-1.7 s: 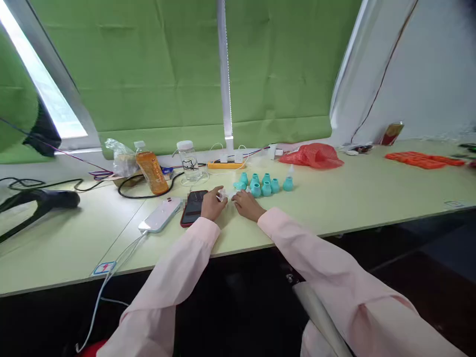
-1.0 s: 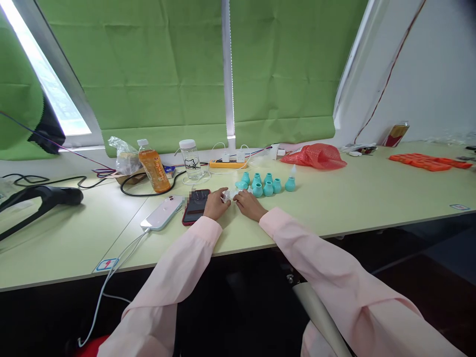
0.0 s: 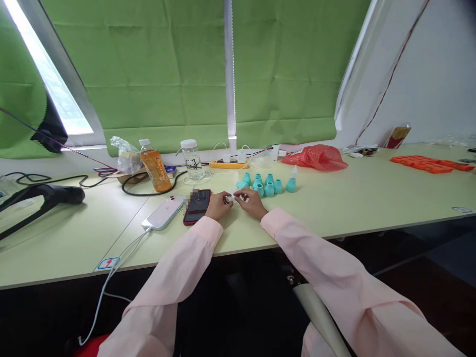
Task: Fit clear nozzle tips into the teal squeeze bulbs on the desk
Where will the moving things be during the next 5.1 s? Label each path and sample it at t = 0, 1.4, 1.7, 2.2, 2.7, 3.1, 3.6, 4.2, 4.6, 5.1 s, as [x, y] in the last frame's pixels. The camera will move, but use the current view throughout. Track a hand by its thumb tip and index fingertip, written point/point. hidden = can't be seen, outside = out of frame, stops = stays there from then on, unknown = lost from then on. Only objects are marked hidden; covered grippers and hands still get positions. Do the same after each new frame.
right hand: [236, 197]/[233, 196] [238, 197]/[235, 196] [238, 196]/[235, 195] [235, 202]/[235, 188] [236, 203]/[234, 191] [234, 201]/[234, 195] [235, 200]/[232, 195] [259, 182]/[263, 180] [253, 187]/[260, 187] [249, 188]/[248, 180]

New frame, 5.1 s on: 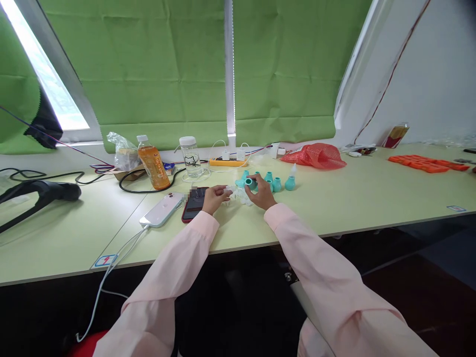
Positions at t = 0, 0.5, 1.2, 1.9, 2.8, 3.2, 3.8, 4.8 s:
teal squeeze bulb: [251, 183] [247, 194] [245, 198] [245, 197] [249, 192] [251, 190] [248, 194] [247, 195]
clear plastic connector: [228, 190] [235, 193] [237, 197] [237, 197] [242, 189] [244, 187] [241, 192] [240, 193]
left hand: [233, 191]/[230, 187] [237, 195]/[236, 193] [237, 202]/[238, 195] [239, 201]/[241, 196] [220, 189]/[225, 183] [234, 197]/[230, 190] [228, 201]/[231, 198] [235, 194]/[232, 193]
right hand: [248, 186]/[247, 178] [245, 195]/[243, 193] [243, 200]/[241, 198] [241, 201]/[242, 200] [243, 193]/[246, 193] [245, 190]/[247, 190] [243, 196]/[245, 194] [243, 196]/[245, 195]

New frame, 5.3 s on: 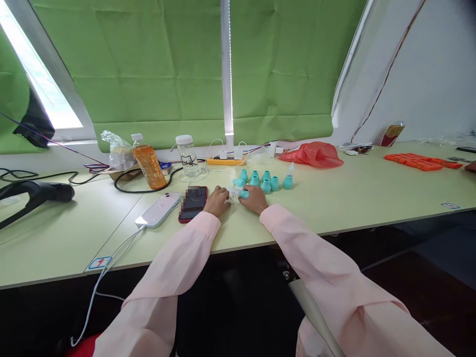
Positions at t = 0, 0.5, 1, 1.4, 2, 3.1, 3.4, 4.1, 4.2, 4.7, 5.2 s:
teal squeeze bulb: [244, 194] [244, 194] [245, 195] [242, 199] [242, 205] [269, 181] [288, 186] stops
clear plastic connector: [237, 192] [238, 192] [238, 193] [236, 194] [235, 197] [265, 171] [292, 176] [292, 178] stops
clear nozzle tip: [227, 199] [227, 188] [231, 191] [232, 192] [230, 194] [261, 164] [293, 168] [293, 171] stops
left hand: [230, 205]/[232, 201] [230, 186]/[229, 185] [231, 188]/[230, 189] [231, 187]/[229, 191] [231, 190]/[231, 193] [226, 184]/[230, 186] [237, 200]/[240, 193] [223, 205]/[225, 203] [224, 205]/[226, 203] [230, 202]/[228, 204] [231, 192]/[229, 194]
right hand: [241, 197]/[243, 196] [241, 196]/[242, 195] [240, 197]/[242, 196] [233, 198]/[236, 195] [231, 196]/[236, 203] [261, 170]/[260, 171] [290, 172]/[292, 174] [291, 177]/[297, 176] [291, 173]/[304, 166] [246, 204]/[241, 199] [238, 189]/[238, 187]

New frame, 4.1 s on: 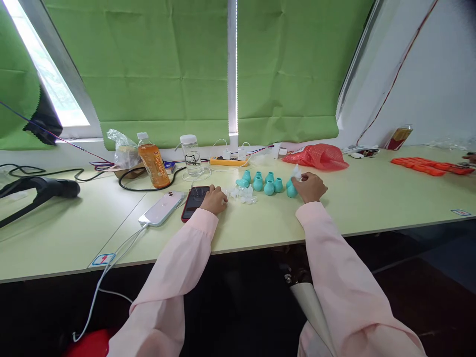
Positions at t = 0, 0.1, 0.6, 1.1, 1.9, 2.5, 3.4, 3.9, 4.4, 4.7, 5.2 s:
clear plastic connector: hidden hidden hidden [240, 194] [242, 196] [242, 196] [241, 194] [238, 197] [231, 203] [228, 207] [227, 207]
left hand: [226, 205]/[228, 203] [227, 205]/[229, 203] [233, 202]/[231, 205] [234, 193]/[232, 194] [241, 195]/[242, 194] [241, 202]/[243, 192] [241, 193]/[243, 192] [239, 195]/[239, 195] [237, 206]/[235, 198] [234, 212]/[235, 202] [231, 209]/[233, 203]
right hand: [295, 178]/[301, 178] [296, 174]/[308, 168] [249, 205]/[244, 199] [241, 189]/[241, 188] [242, 190]/[243, 194] [243, 188]/[244, 194] [243, 188]/[243, 194] [240, 192]/[239, 196] [249, 201]/[243, 194] [248, 202]/[242, 191] [248, 189]/[246, 187]

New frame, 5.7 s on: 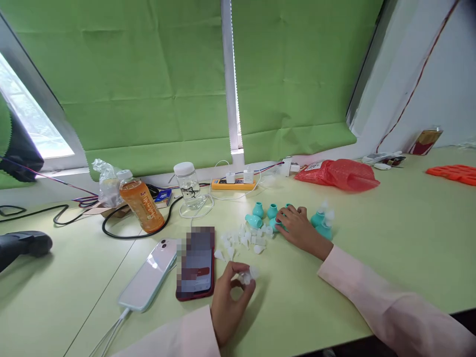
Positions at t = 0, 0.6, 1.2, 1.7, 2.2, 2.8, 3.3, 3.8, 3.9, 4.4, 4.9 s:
teal squeeze bulb: [276, 224] [281, 257] [255, 265] [264, 266] [264, 268] [262, 272] [244, 285] [237, 284] [240, 283] [250, 288] [254, 292]
clear plastic connector: [248, 276] [249, 253] [232, 257] [246, 264] [248, 267] [246, 271] [238, 261] [245, 271] [249, 274] [257, 280] [260, 286]
clear nozzle tip: hidden hidden hidden hidden hidden hidden hidden [256, 259] [258, 266] [263, 276] [266, 281]
left hand: [252, 278]/[250, 272] [255, 257]/[250, 242] [237, 256]/[241, 252] [247, 269]/[249, 263] [250, 273]/[251, 265] [256, 280]/[256, 264] [240, 263]/[247, 262] [255, 276]/[252, 284] [258, 281]/[256, 284] [265, 292]/[261, 278] [270, 297]/[262, 283]
right hand: [277, 224]/[278, 224] [278, 262]/[276, 244] [248, 274]/[247, 262] [252, 272]/[251, 263] [259, 272]/[256, 270] [252, 287]/[254, 282] [259, 249]/[262, 245] [259, 268]/[253, 257] [261, 277]/[253, 265] [270, 288]/[271, 281] [272, 294]/[274, 288]

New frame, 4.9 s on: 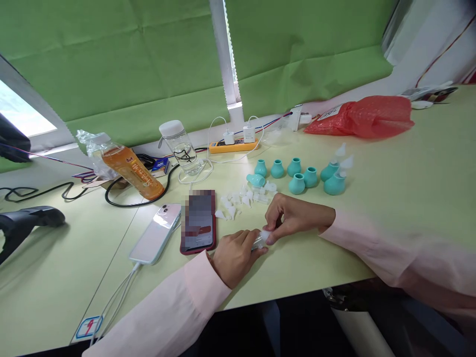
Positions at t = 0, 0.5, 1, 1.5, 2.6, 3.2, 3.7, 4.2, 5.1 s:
teal squeeze bulb: [254, 246] [249, 244] [279, 185] [284, 173] [283, 175] stops
clear plastic connector: [260, 240] [256, 237] [284, 174] [290, 161] [285, 165] [285, 168] stops
clear nozzle tip: [266, 236] [262, 231] [286, 164] [294, 153] [287, 156] [286, 159] stops
clear plastic connector: hidden hidden hidden hidden hidden hidden hidden [260, 201] [247, 219]
left hand: [269, 249]/[262, 237] [263, 243]/[261, 231] [256, 240]/[259, 219] [256, 241]/[264, 235] [256, 240]/[256, 218] [254, 240]/[257, 227] [245, 231]/[252, 225] [237, 227]/[247, 227] [245, 222]/[240, 219]
right hand: [271, 247]/[273, 241] [266, 245]/[265, 237] [282, 159]/[294, 166] [294, 144]/[300, 154] [286, 153]/[291, 160] [284, 154]/[288, 163] [284, 158]/[289, 148] [260, 204]/[257, 200] [250, 216]/[248, 209]

